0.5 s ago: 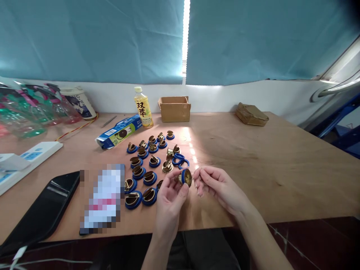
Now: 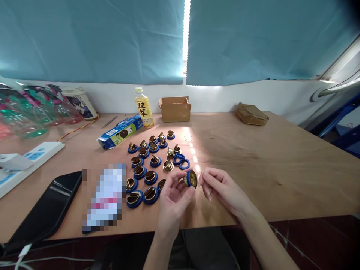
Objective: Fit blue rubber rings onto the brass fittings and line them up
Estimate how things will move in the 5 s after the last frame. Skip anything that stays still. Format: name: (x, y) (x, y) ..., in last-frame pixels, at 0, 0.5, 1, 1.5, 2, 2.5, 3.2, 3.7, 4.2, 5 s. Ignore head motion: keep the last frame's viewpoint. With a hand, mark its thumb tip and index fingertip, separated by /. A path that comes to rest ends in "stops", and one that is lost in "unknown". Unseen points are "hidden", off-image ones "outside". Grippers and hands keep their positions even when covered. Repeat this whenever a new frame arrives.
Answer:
brass fitting with blue rubber ring: (191, 179) (195, 181) (194, 182) (194, 189) (191, 190) (190, 190) (191, 188) (193, 189) (186, 182) (185, 181)
left hand: (194, 186)/(186, 175) (199, 191)/(192, 180) (198, 189)/(190, 181) (192, 186)/(187, 184) (188, 193)/(190, 185) (185, 190)/(187, 185) (186, 189)/(186, 186) (188, 188)/(188, 184) (182, 183)/(178, 182) (190, 185)/(181, 185)
right hand: (202, 171)/(201, 186) (202, 171)/(207, 184) (199, 186)/(204, 190) (196, 197)/(203, 199) (197, 198)/(200, 206) (198, 197)/(191, 206) (197, 193)/(196, 202) (201, 197)/(202, 207) (192, 194)/(186, 196) (189, 188)/(189, 190)

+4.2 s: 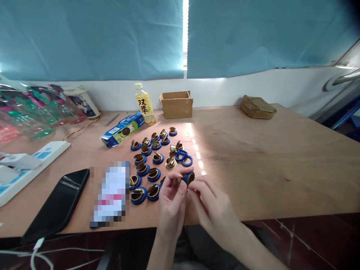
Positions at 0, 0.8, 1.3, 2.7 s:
brass fitting with blue rubber ring: (188, 179) (188, 178) (195, 185) (178, 179)
left hand: (184, 180)/(180, 179) (192, 182)/(184, 183) (202, 189)/(192, 176) (174, 161)/(170, 164)
right hand: (195, 192)/(189, 194) (191, 185)/(192, 187) (197, 176)/(201, 188) (182, 154)/(183, 150)

